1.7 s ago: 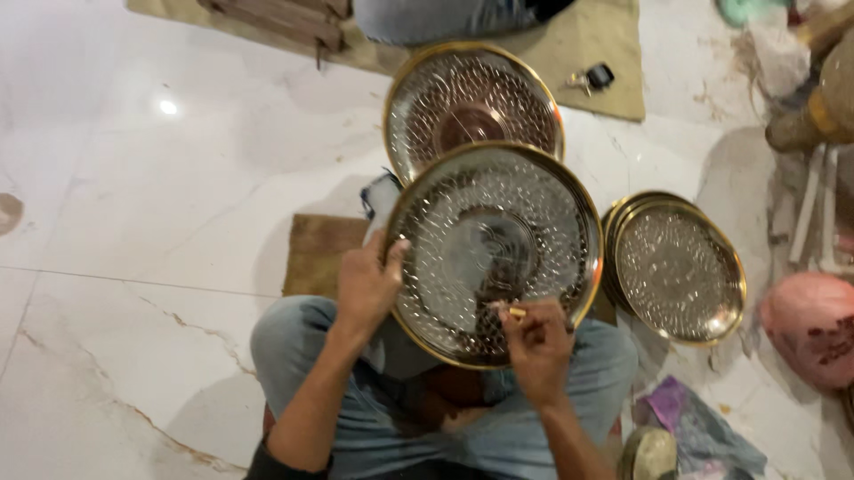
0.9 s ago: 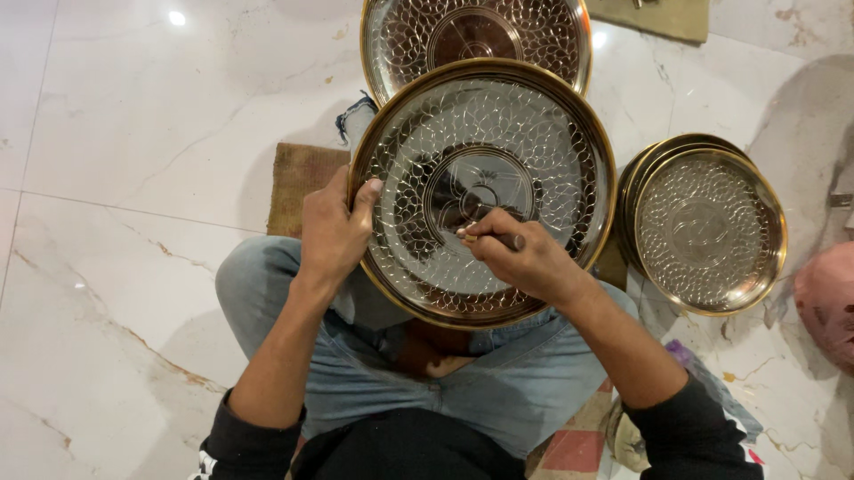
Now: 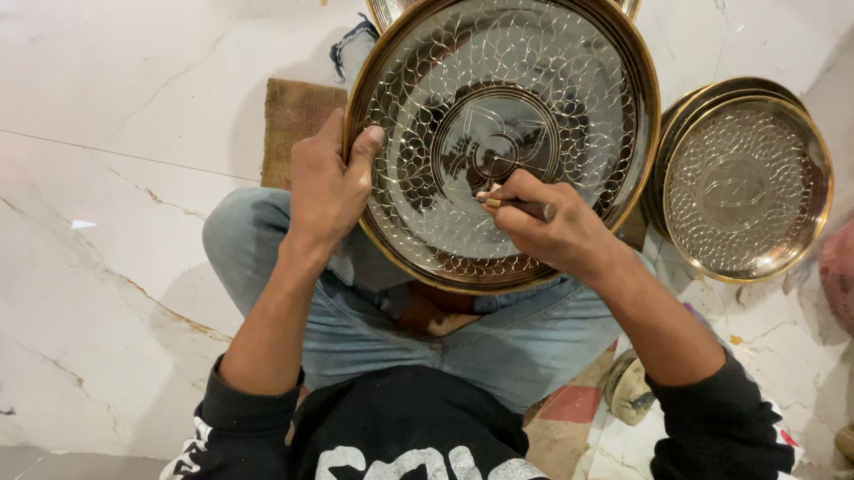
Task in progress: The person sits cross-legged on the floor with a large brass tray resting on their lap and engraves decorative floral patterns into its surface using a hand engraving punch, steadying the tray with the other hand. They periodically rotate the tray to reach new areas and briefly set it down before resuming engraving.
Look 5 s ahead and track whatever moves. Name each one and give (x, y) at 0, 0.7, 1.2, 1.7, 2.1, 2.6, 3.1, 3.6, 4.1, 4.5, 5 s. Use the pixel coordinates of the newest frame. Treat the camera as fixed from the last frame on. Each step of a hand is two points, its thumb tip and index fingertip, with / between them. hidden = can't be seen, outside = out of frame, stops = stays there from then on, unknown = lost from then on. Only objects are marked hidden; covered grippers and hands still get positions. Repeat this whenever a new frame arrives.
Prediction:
wooden-handled engraving tool: (515, 205) (578, 218) (541, 234) (540, 235) (537, 236) (540, 215) (531, 206) (532, 209) (760, 247) (641, 359) (679, 330)
left hand: (376, 129)/(367, 130) (371, 140)/(361, 131) (367, 161)/(360, 154) (367, 164)/(360, 154) (368, 161)/(361, 148) (375, 140)/(367, 129) (380, 130)/(366, 135) (379, 131)/(369, 130) (355, 131)/(349, 113) (343, 192)/(329, 187) (358, 154)/(308, 121)
right hand: (501, 214)/(516, 221) (534, 205)/(557, 225) (510, 214)/(522, 236) (508, 215)/(522, 244) (503, 219)/(521, 248) (505, 213)/(523, 219) (505, 213)/(519, 219) (510, 210)/(537, 226) (718, 216)/(760, 239) (653, 320)/(655, 328) (661, 310)/(682, 329)

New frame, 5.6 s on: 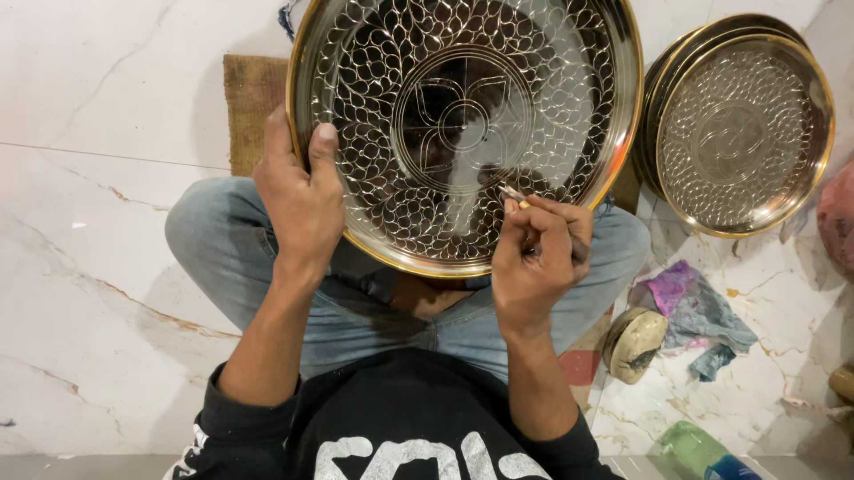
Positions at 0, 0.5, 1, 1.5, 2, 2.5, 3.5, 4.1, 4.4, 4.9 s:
large engraved brass tray: (464, 119) (465, 123) (464, 124) (467, 125) (468, 122) (480, 117) (485, 118) (480, 116) (470, 123) (469, 124)
wooden-handled engraving tool: (543, 220) (524, 211) (524, 212) (519, 216) (513, 219) (509, 171) (513, 185) (524, 186) (533, 204) (527, 204)
left hand: (327, 123)/(311, 101) (325, 130)/(310, 109) (325, 131)/(310, 109) (328, 131)/(314, 116) (330, 125)/(314, 111) (339, 92)/(318, 60) (339, 95)/(322, 72) (335, 98)/(322, 75) (339, 140)/(319, 130) (332, 142)/(317, 129)
right hand: (509, 204)/(519, 212) (494, 191)/(508, 214) (493, 187)/(502, 226) (487, 196)/(502, 228) (479, 203)/(496, 232) (480, 188)/(488, 185) (493, 187)/(512, 200) (490, 195)/(509, 205) (501, 191)/(518, 201) (496, 186)/(510, 211)

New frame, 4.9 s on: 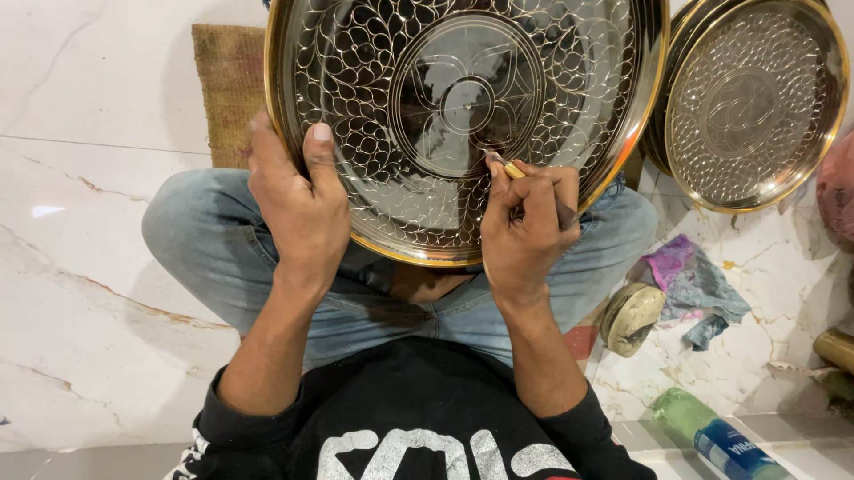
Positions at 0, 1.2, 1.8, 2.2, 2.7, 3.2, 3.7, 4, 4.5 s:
large engraved brass tray: (467, 100) (478, 92) (484, 90) (483, 88) (470, 90) (460, 89) (458, 82) (459, 89) (460, 100)
wooden-handled engraving tool: (530, 185) (513, 151) (512, 152) (518, 156) (668, 143) (626, 227) (549, 196) (529, 188) (527, 189)
left hand: (319, 123)/(302, 109) (323, 68)/(296, 23) (329, 70)/(305, 25) (328, 68)/(304, 20) (297, 72)/(300, 43) (397, 240)/(282, 211) (315, 89)/(303, 76) (316, 103)/(302, 95) (319, 124)/(304, 123)
right hand: (496, 166)/(512, 194) (481, 166)/(496, 167) (483, 156)/(515, 170) (486, 164)/(513, 178) (618, 135)/(651, 153) (589, 207)/(613, 234) (516, 175)/(532, 195) (498, 170)/(512, 183) (494, 167)/(507, 192)

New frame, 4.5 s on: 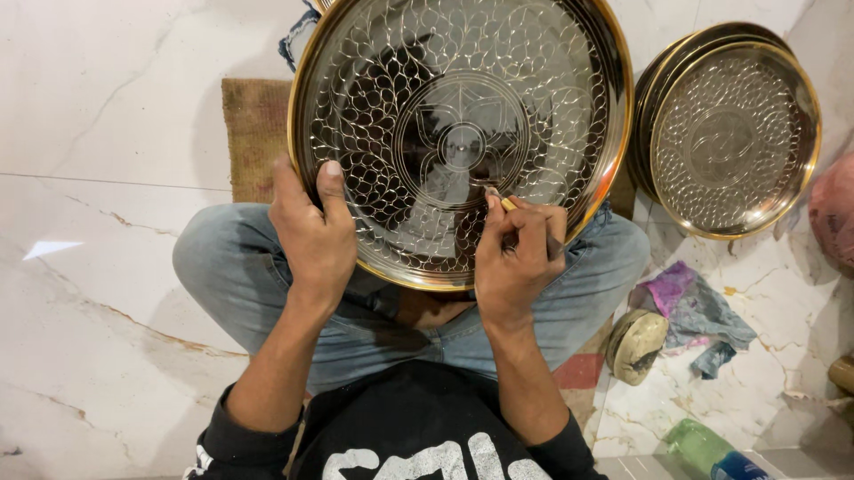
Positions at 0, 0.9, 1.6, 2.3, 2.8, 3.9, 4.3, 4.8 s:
large engraved brass tray: (460, 139) (464, 140) (474, 132) (482, 132) (479, 132) (465, 136) stops
wooden-handled engraving tool: (524, 219) (516, 228) (539, 208) (504, 193) (509, 198) (524, 214) (520, 217) (516, 219)
left hand: (332, 162)/(319, 161) (331, 160)/(317, 161) (337, 130)/(323, 113) (342, 125)/(328, 91) (338, 121)/(320, 89) (335, 165)/(317, 156) stops
right hand: (493, 198)/(506, 221) (481, 209)/(495, 240) (496, 204)/(518, 219) (483, 195)/(503, 206) (491, 200)/(510, 213) (490, 193)/(507, 218) (485, 198)/(501, 229) (479, 203)/(499, 227)

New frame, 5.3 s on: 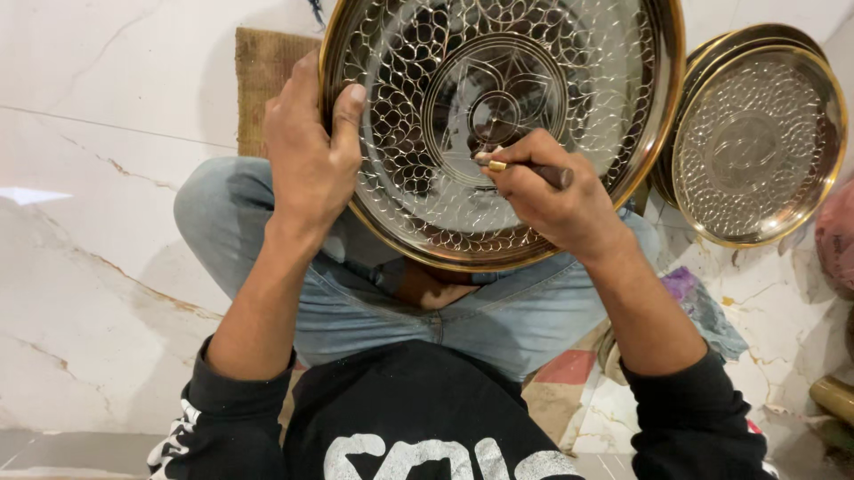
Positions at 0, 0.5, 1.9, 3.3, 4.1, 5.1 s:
large engraved brass tray: (498, 111) (499, 112) (478, 87) (479, 111) (480, 117) (486, 115)
wooden-handled engraving tool: (523, 169) (523, 174) (682, 233) (541, 202) (536, 208) (527, 214)
left hand: (356, 82)/(344, 50) (355, 86)/(341, 60) (368, 180)/(321, 139) (348, 141)/(322, 118) (346, 145)/(332, 141) (350, 139)/(331, 118)
right hand: (495, 183)/(505, 183) (493, 177)/(504, 183) (667, 201)/(679, 230) (511, 181)/(527, 196) (505, 182)/(513, 217) (494, 195)/(509, 224)

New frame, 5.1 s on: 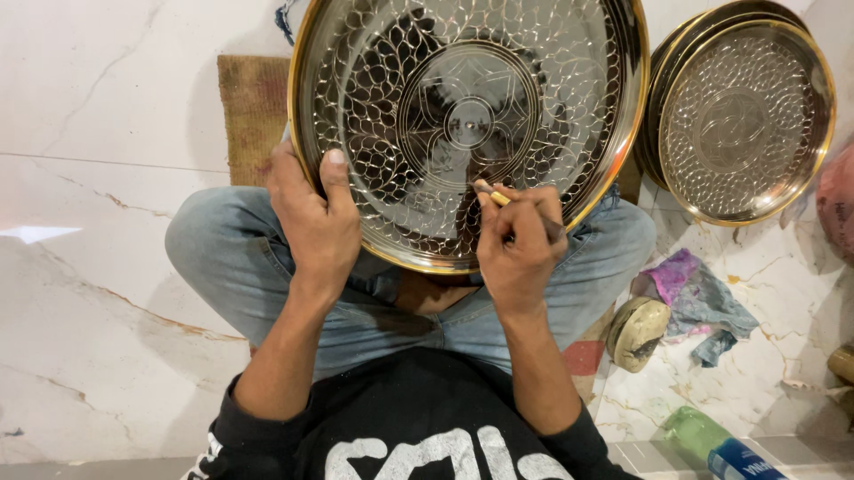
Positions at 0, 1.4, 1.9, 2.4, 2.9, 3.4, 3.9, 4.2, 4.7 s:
large engraved brass tray: (468, 117) (486, 114) (476, 111) (472, 117) (470, 117) (474, 113) (487, 114) stops
wooden-handled engraving tool: (519, 211) (514, 183) (567, 177) (533, 195) (528, 199) (546, 197) (509, 169) (510, 170) (513, 179)
left hand: (337, 154)/(317, 135) (339, 106)/(328, 85) (337, 121)/(324, 106) (342, 169)/(324, 162) (344, 168)/(326, 163) (343, 157)/(319, 140) (343, 101)/(331, 90) (342, 101)/(324, 76) (339, 102)/(321, 74)
right hand: (485, 195)/(502, 223) (484, 187)/(509, 198) (517, 169)/(545, 188) (501, 176)/(515, 199) (492, 181)/(509, 213) (504, 183)/(526, 208) (478, 176)/(492, 178) (480, 179)/(492, 182) (482, 183)/(514, 196)

